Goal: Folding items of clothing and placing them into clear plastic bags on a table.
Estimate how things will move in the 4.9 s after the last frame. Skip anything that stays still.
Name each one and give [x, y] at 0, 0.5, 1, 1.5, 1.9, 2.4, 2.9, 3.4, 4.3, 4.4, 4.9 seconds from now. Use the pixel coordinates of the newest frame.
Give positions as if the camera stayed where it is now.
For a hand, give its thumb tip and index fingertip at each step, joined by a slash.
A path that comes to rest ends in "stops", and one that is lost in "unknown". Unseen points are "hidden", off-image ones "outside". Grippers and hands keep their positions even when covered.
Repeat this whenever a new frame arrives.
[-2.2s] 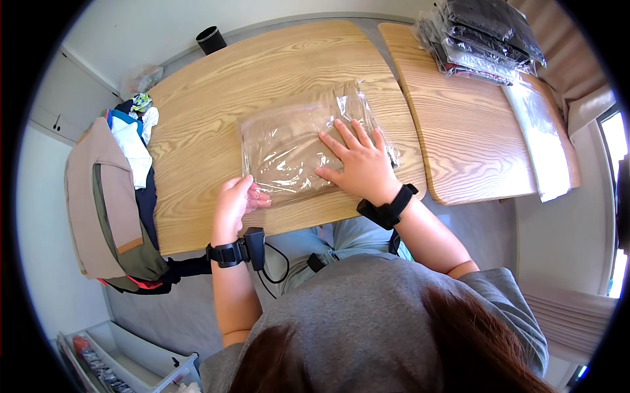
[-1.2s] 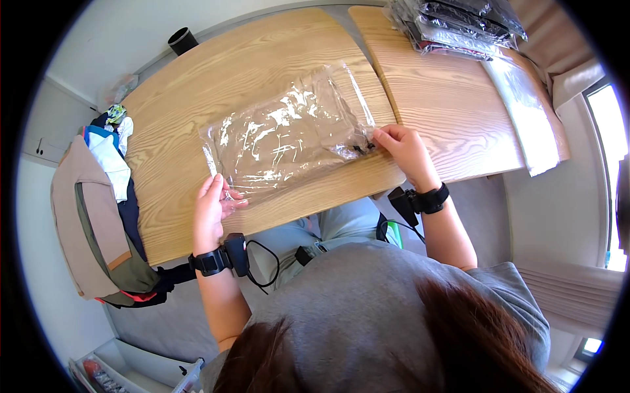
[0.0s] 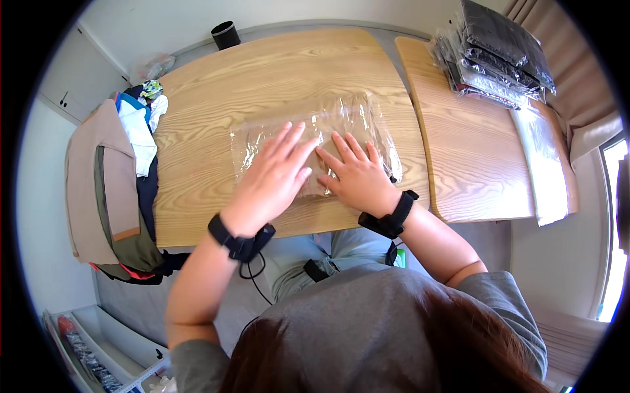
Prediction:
right hand: [322, 179]/[321, 147] [332, 175]/[322, 150] [331, 178]/[322, 154] [324, 169]/[319, 141] [323, 170]/[321, 140] [325, 175]/[322, 145] [329, 163]/[326, 133] [325, 169]/[327, 139] [381, 187]/[374, 156] [381, 191]/[375, 156] [374, 165]/[369, 137]

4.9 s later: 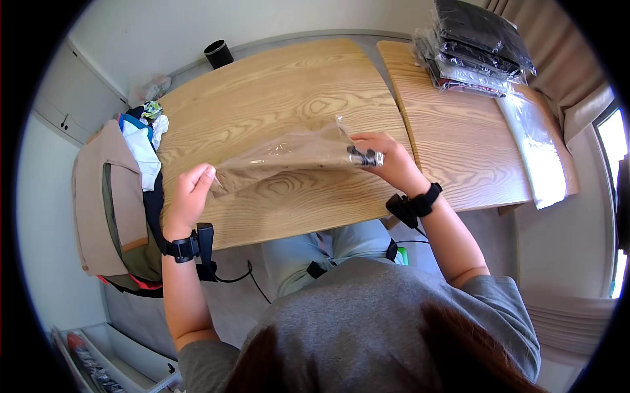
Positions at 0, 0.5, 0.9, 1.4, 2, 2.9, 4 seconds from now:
tan garment in clear plastic bag: [295, 155] [293, 175] [303, 174] [302, 174] [296, 175] [297, 165] [301, 132]
left hand: [214, 169]/[212, 181] [212, 134]/[217, 143] [248, 196]/[235, 185] [250, 199]/[236, 188] [299, 202]/[296, 157] [304, 211]/[302, 172] [230, 213]/[223, 202]
right hand: [361, 165]/[354, 139] [362, 119]/[357, 132] [366, 176]/[375, 149] [365, 195]/[372, 153] [333, 201]/[313, 167] [335, 207]/[315, 175] [305, 173]/[282, 154]

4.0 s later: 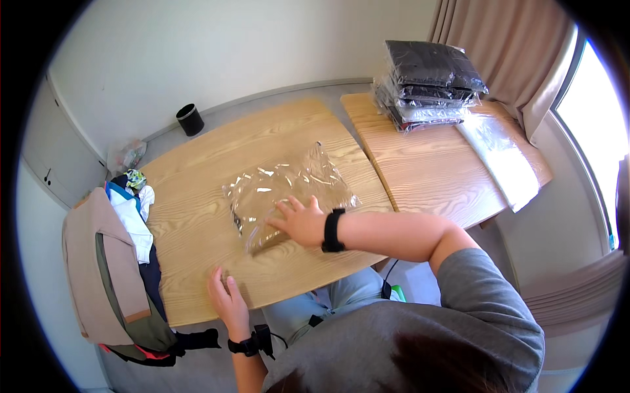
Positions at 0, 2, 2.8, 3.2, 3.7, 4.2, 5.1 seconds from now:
tan garment in clear plastic bag: [287, 198] [343, 115] stops
beige sweater with brown trim: [100, 263] [87, 266] [257, 234] [293, 236] [301, 233] [297, 235] [290, 229]
left hand: [229, 279]/[220, 270] [134, 217]/[126, 211] [245, 276]/[242, 258] [250, 290]/[230, 262] [237, 269]/[233, 249] [197, 233]/[191, 219] [176, 227]/[170, 218]
right hand: [294, 234]/[269, 219] [264, 231]/[257, 235] [328, 217]/[317, 215] [389, 223]/[380, 219] [381, 180]/[376, 164] [265, 175]/[261, 162] [316, 115]/[311, 110]

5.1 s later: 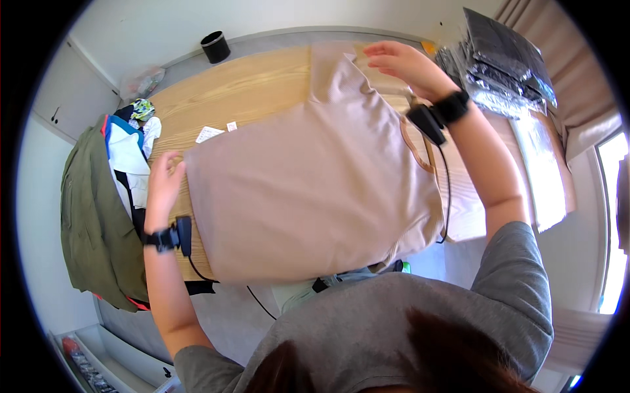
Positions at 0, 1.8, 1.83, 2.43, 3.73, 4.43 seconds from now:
beige sweater with brown trim: [315, 187] [308, 182] [306, 181] [321, 174] [334, 177] [328, 165]
left hand: [181, 167]/[175, 156] [197, 239]/[200, 223] [199, 240]/[200, 223] [305, 221]/[293, 185] unknown
right hand: [375, 62]/[367, 54] [424, 159]/[408, 148] [420, 163]/[406, 151] [403, 205]/[407, 194] [437, 193]/[425, 189] [425, 196]/[426, 195]

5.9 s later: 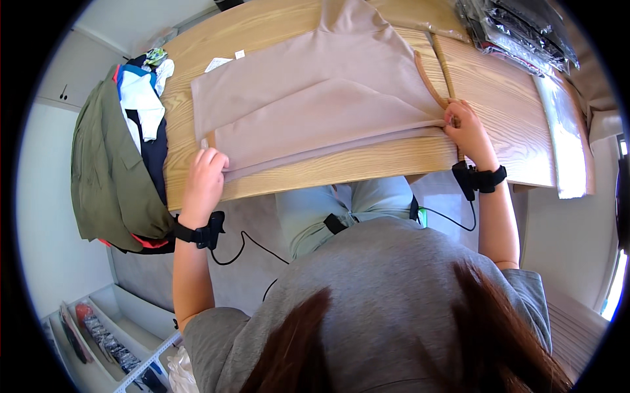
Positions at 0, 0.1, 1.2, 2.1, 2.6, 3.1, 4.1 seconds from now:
beige sweater with brown trim: [320, 103] [318, 103] [330, 100] [326, 110] [319, 119] [322, 125] [339, 123]
left hand: [215, 169]/[221, 165] [215, 171]/[220, 166] [244, 160]/[232, 128] [174, 104]/[174, 91] [210, 100]/[212, 89] [204, 152]/[207, 146] [340, 69]/[377, 58]
right hand: [450, 124]/[451, 120] [450, 124]/[451, 119] [391, 134]/[391, 102] outside [359, 12]/[368, 13] [417, 60]/[425, 67] [394, 114]/[372, 107]

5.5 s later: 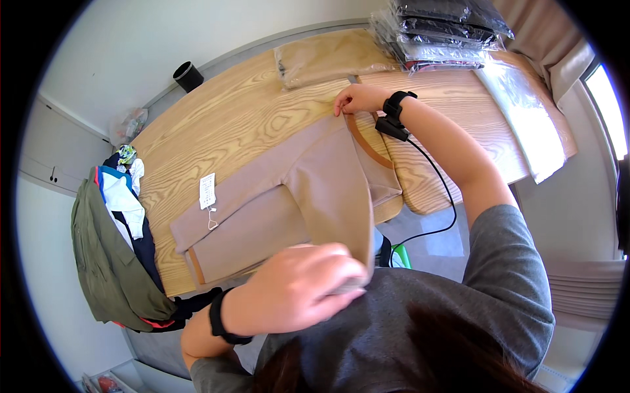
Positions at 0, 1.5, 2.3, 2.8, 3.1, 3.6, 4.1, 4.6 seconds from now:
beige sweater with brown trim: [290, 196] [286, 198] [292, 191] [282, 198] [281, 200] [279, 202] [276, 195] [285, 195]
left hand: [357, 299]/[355, 280] [168, 234]/[158, 223] [287, 211]/[287, 203] [185, 230]/[173, 221] [180, 224]/[173, 223] [172, 222]/[168, 225] [243, 214]/[245, 204] [223, 193]/[210, 182]
right hand: [345, 111]/[338, 114] [334, 111]/[343, 112] [339, 114]/[346, 115] [348, 112]/[356, 113] [350, 111]/[356, 112] [351, 111]/[356, 108] [253, 221]/[252, 218] [290, 194]/[276, 193]

